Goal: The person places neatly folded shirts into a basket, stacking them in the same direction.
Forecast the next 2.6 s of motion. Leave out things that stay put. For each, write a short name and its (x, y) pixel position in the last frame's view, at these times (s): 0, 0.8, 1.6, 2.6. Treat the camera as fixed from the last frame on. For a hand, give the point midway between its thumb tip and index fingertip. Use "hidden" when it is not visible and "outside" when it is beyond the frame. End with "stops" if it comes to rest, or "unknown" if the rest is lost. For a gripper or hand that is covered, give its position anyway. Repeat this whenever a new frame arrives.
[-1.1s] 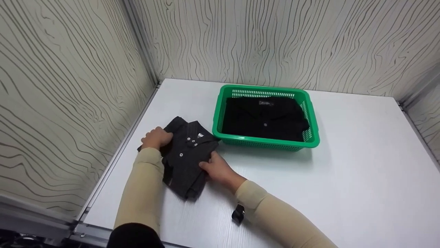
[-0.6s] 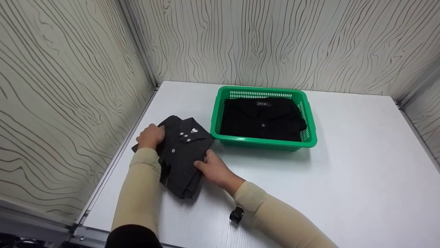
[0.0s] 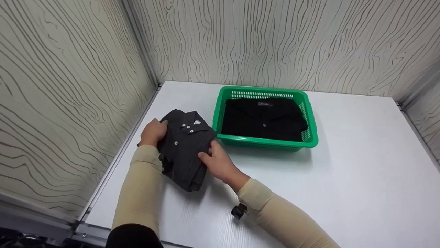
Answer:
folded dark gray pinstriped shirt: (181, 147) (195, 135) (214, 125) (251, 114)
left hand: (167, 128) (176, 120) (192, 115) (218, 113)
right hand: (206, 152) (225, 132) (252, 119) (294, 108)

